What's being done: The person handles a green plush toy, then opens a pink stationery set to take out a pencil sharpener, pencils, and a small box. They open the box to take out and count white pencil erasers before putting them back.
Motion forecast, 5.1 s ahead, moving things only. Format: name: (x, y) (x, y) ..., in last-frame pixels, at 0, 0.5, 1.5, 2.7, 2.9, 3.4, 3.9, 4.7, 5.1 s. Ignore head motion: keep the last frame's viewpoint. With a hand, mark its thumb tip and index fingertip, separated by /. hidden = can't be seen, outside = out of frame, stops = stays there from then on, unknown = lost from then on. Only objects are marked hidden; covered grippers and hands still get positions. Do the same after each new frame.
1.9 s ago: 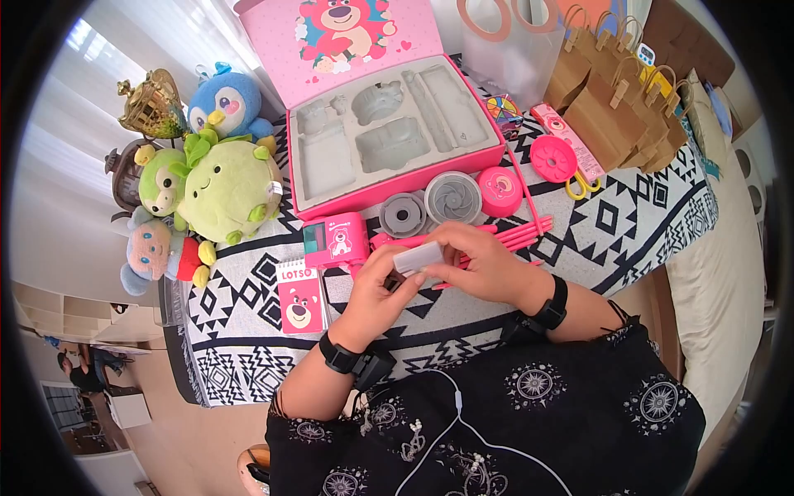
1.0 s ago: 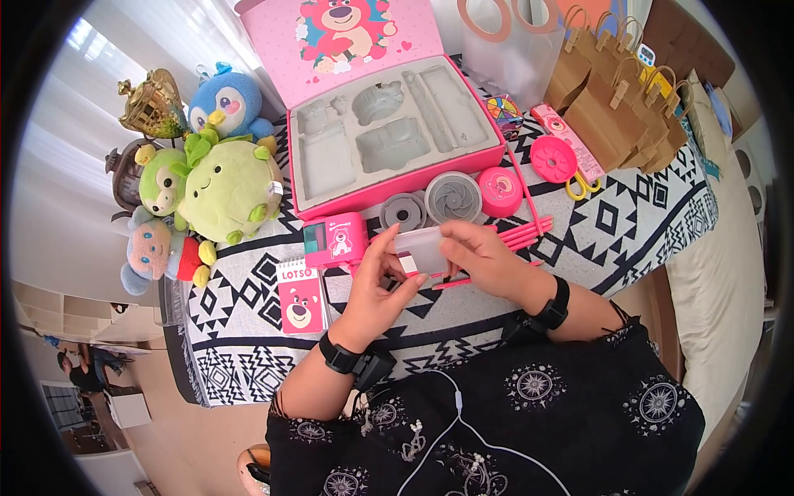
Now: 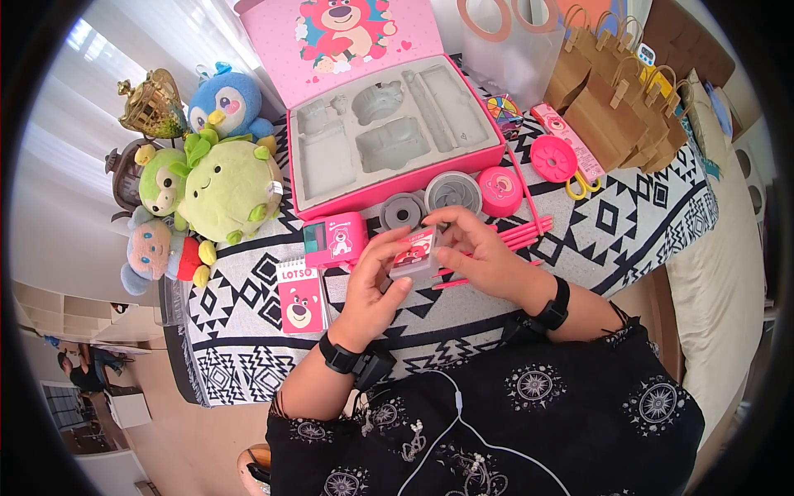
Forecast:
small clear plastic box with hinged lid: (414, 252) (418, 253) (432, 239) (419, 270) (423, 257) (431, 243) (429, 245) (421, 263) (432, 240)
left hand: (411, 280)/(409, 243) (422, 285)/(403, 238) (388, 280)/(397, 258) (363, 260)/(399, 261) (360, 261)/(396, 262) (363, 261)/(399, 260) (363, 259)/(399, 259) (377, 260)/(403, 259) (398, 264)/(402, 256)
right hand: (434, 256)/(426, 227) (430, 280)/(419, 222) (439, 253)/(454, 188) (429, 302)/(414, 238) (428, 292)/(419, 228) (432, 266)/(436, 203) (429, 278)/(427, 213) (431, 298)/(416, 233) (432, 265)/(438, 200)

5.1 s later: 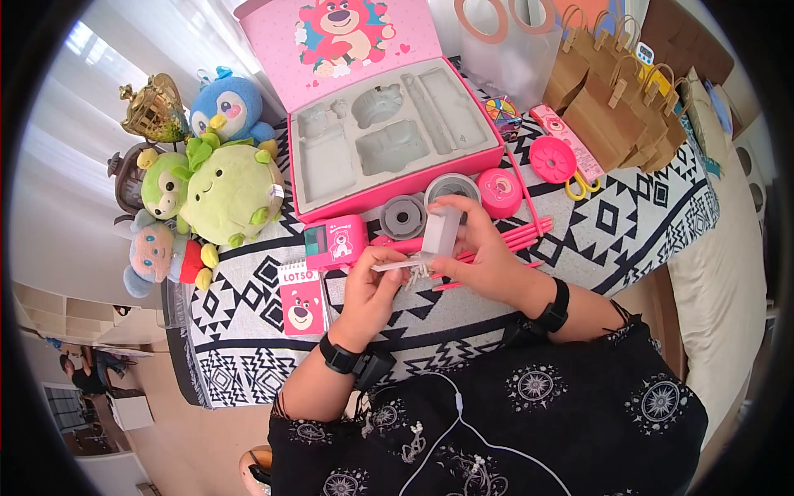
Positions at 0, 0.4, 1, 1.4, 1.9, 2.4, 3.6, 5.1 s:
small clear plastic box with hinged lid: (432, 242) (431, 244) (421, 264) (425, 254) (430, 246) (429, 249) (423, 258) (432, 242)
left hand: (398, 265)/(402, 258) (411, 273)/(403, 260) (398, 270)/(401, 258) (412, 278)/(402, 259) (415, 273)/(402, 257) (416, 275)/(403, 257) (402, 271)/(403, 258) (397, 276)/(403, 256)
right hand: (432, 266)/(437, 202) (431, 272)/(431, 207) (429, 299)/(415, 235) (428, 287)/(424, 220) (430, 275)/(431, 210) (429, 277)/(426, 212) (430, 292)/(420, 228) (432, 269)/(438, 200)

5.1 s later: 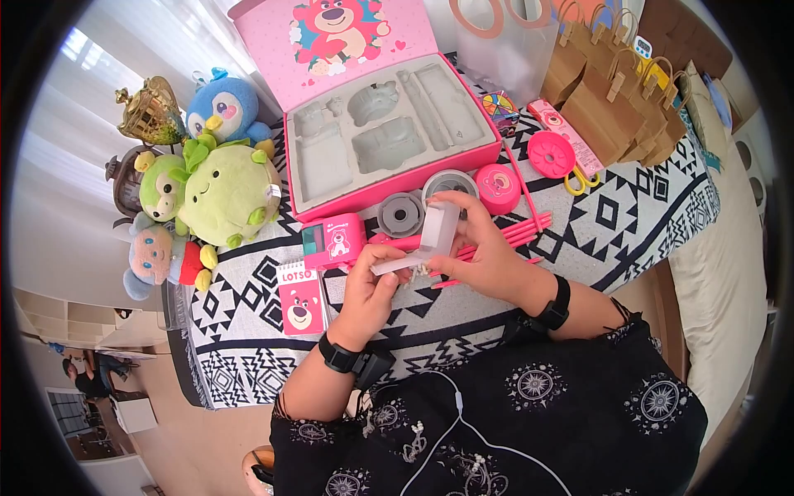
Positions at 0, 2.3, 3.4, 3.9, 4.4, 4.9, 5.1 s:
small clear plastic box with hinged lid: (429, 239) (421, 260) (422, 262) (425, 253) (427, 242) stops
left hand: (395, 274)/(400, 254) (414, 279)/(404, 256) (414, 282)/(407, 256) (406, 275)/(399, 256) (369, 285)/(398, 255) (403, 279)/(398, 249) (404, 276)/(396, 246)
right hand: (430, 266)/(435, 197) (429, 294)/(416, 229) (426, 298)/(417, 230) (426, 290)/(423, 222) (429, 269)/(435, 199) (433, 255)/(442, 194) (437, 246)/(441, 196)

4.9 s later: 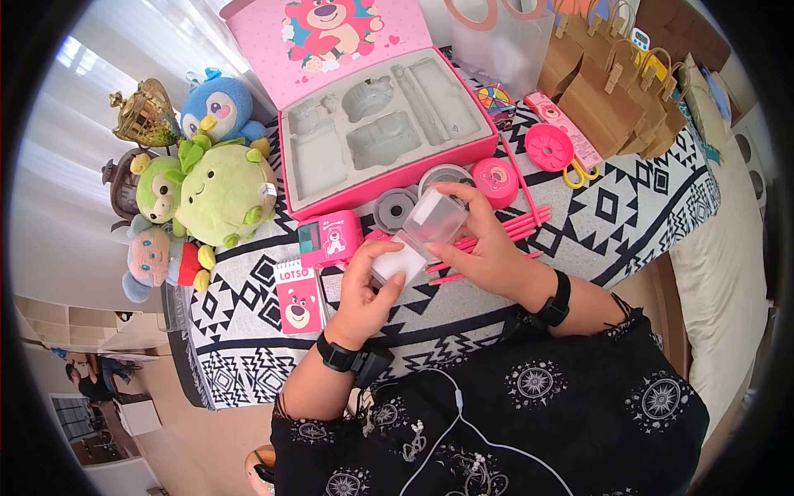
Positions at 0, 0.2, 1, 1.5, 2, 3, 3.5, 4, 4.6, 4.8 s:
small clear plastic box with hinged lid: (421, 234) (420, 236) (426, 235) (428, 236) (431, 229) (464, 222) (467, 239) (481, 222) (477, 220) (482, 214)
left hand: (400, 276)/(395, 245) (401, 272)/(392, 243) (411, 267)/(398, 233) (414, 260)/(408, 245) (419, 251)/(409, 239) (436, 254)/(432, 256) (437, 257)/(433, 260) (431, 256)/(427, 253) (420, 258)/(412, 246) (421, 259)/(416, 247)
right hand: (430, 251)/(437, 189) (434, 242)/(437, 191) (437, 238)/(448, 176) (438, 238)/(437, 192) (443, 225)/(443, 184) (463, 203)/(452, 183) (467, 239)/(448, 198) (496, 183)/(449, 195) (505, 178)/(442, 198) (510, 170)/(445, 191)

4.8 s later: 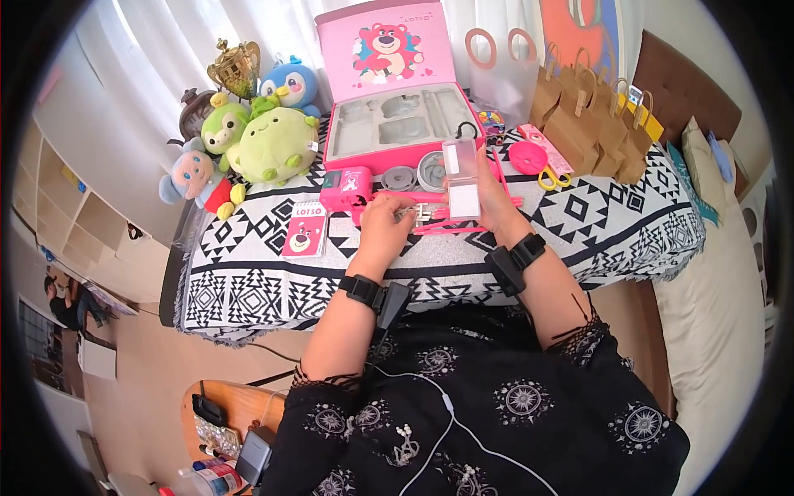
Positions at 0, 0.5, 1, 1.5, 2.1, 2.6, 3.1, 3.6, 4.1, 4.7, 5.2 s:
small clear plastic box with hinged lid: (463, 180) (455, 182) (455, 181) (446, 183) (441, 165) (432, 180) (431, 184) (430, 184) (433, 181) (430, 184) (442, 171)
left hand: (412, 214)/(410, 206) (408, 212)/(407, 205) (412, 210)/(409, 205) (417, 216)/(412, 212) (401, 157)/(398, 158) (405, 165)/(401, 163) (421, 179)/(420, 177) (423, 178)/(419, 174) (425, 184)/(422, 172) (426, 182)/(421, 170) (421, 188)/(416, 186)
right hand: (483, 144)/(439, 162) (471, 151)/(436, 161) (469, 149)/(438, 172) (458, 150)/(428, 177) (454, 133)/(421, 156) (439, 148)/(414, 172) (435, 152)/(410, 178) (433, 154)/(410, 176) (438, 150)/(414, 165) (436, 151)/(410, 177) (454, 140)/(421, 159)

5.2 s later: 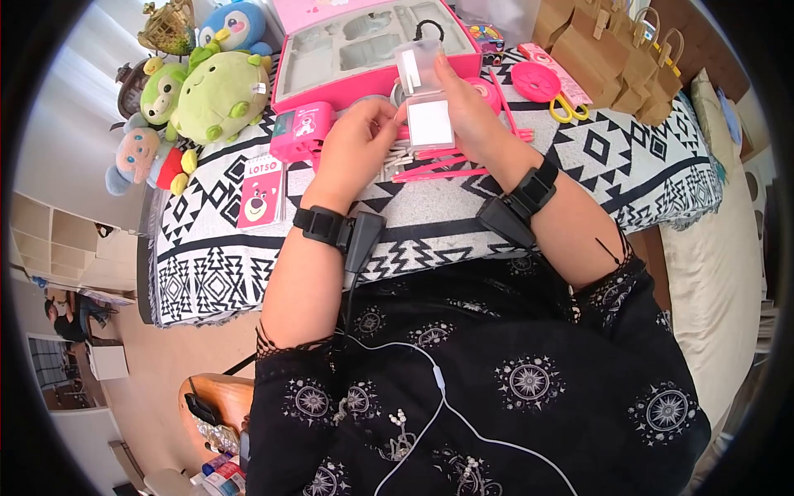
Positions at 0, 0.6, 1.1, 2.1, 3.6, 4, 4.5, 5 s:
small clear plastic box with hinged lid: (426, 97) (425, 97) (425, 95) (427, 94) (412, 116) stops
left hand: (398, 121)/(391, 119) (406, 147)/(404, 125) (419, 161)/(411, 146) (399, 127)/(397, 115) (394, 113)/(394, 103) (390, 110)/(387, 104) (388, 108)/(380, 96) (387, 110)/(382, 102)
right hand: (439, 54)/(395, 84) (440, 55)/(398, 88) (439, 54)/(400, 87) (441, 53)/(399, 83) (409, 75)/(381, 104) (407, 75)/(381, 106) (406, 77)/(381, 109) (411, 71)/(385, 103)

